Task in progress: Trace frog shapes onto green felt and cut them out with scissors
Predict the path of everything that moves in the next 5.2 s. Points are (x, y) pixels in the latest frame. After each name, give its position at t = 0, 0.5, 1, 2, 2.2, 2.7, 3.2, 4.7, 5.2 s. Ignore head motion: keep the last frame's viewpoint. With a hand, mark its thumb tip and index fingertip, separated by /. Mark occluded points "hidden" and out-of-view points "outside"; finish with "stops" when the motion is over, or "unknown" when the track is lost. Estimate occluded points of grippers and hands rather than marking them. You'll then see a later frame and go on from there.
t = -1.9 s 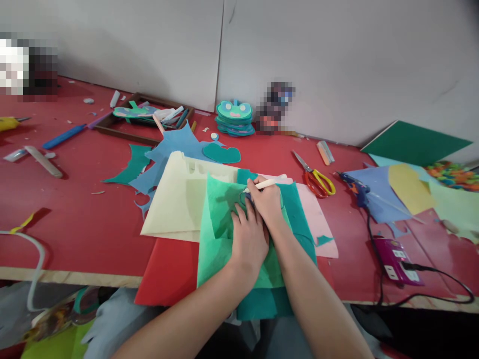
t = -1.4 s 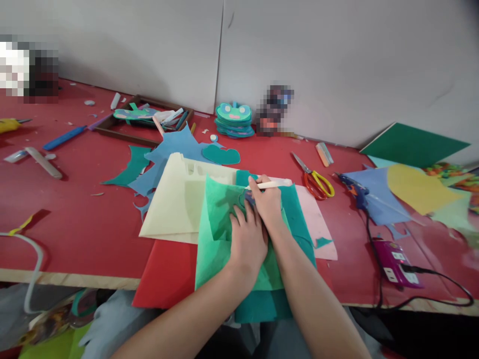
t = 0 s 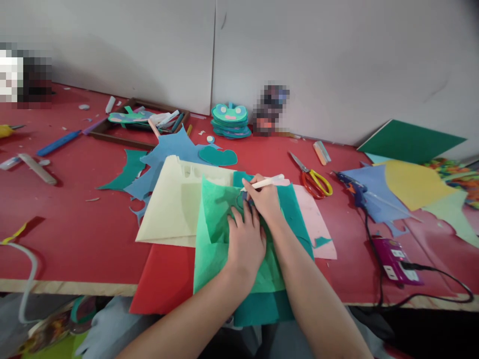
right hand: (245, 181)/(251, 191) (247, 180)/(252, 190) (247, 179)/(253, 189) (245, 183)/(251, 193) (245, 181)/(250, 191) (248, 179)/(252, 189) (250, 178)/(254, 187) (253, 177)/(257, 187) (255, 178)/(259, 187)

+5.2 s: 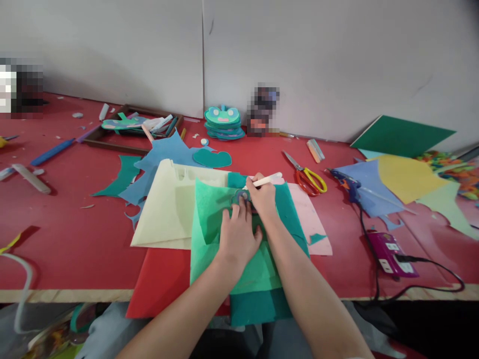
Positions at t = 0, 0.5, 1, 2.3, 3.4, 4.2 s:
white marking pen: (263, 182) (264, 181) (263, 181) (265, 182) (277, 182) (269, 187)
right hand: (248, 178)/(253, 188) (250, 178)/(254, 188) (251, 179)/(254, 188) (251, 178)/(254, 188) (263, 177)/(264, 187) (256, 183)/(259, 192)

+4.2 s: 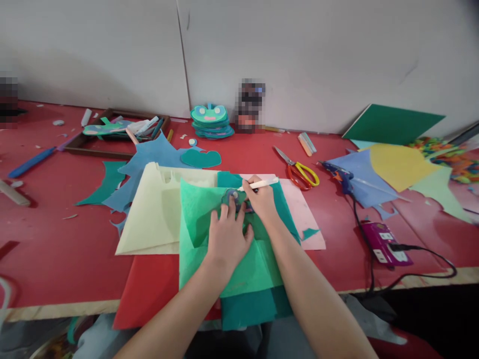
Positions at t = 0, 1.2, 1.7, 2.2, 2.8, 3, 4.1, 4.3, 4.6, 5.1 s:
white marking pen: (258, 184) (266, 181) (270, 179) (260, 180) (259, 181) (258, 181) (257, 181) (257, 181) (285, 188) (279, 194)
right hand: (245, 181)/(248, 191) (254, 176)/(253, 184) (252, 175)/(254, 185) (243, 180)/(246, 188) (241, 181)/(245, 189) (241, 182)/(246, 189) (243, 182)/(244, 188) (243, 182)/(245, 188) (272, 176)/(266, 180) (268, 187)/(272, 188)

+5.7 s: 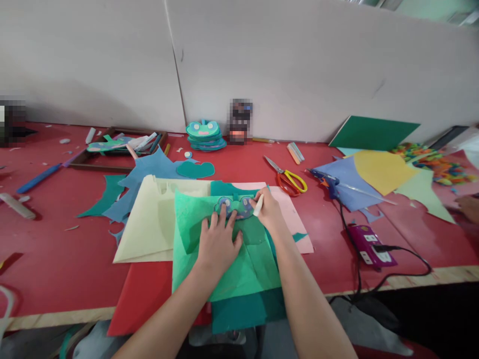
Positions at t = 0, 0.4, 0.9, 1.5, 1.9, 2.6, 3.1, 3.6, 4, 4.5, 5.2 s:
white marking pen: (260, 203) (267, 206) (291, 199) (280, 201) (262, 197) (246, 198) (270, 199) (261, 197) stops
green and blue frog-face template: (236, 207) (238, 205) (244, 181) (237, 188) (217, 186) (159, 191) stops
left hand: (239, 230)/(237, 211) (238, 230)/(233, 207) (237, 229)/(233, 213) (237, 230)/(233, 212) (238, 231)/(233, 213) (239, 231)/(233, 212) (239, 232)/(240, 218) (240, 231)/(238, 215) (242, 235)/(241, 218) (247, 241)/(243, 221) (247, 240)/(242, 220)
right hand: (252, 201)/(257, 200) (254, 205)/(261, 201) (263, 191)/(275, 191) (255, 190)/(267, 192) (236, 192)/(247, 193) (233, 182)/(233, 189) (263, 186)/(250, 189) (250, 191)/(252, 195) (253, 190)/(251, 196) (247, 193)/(250, 197) (249, 192)/(251, 197)

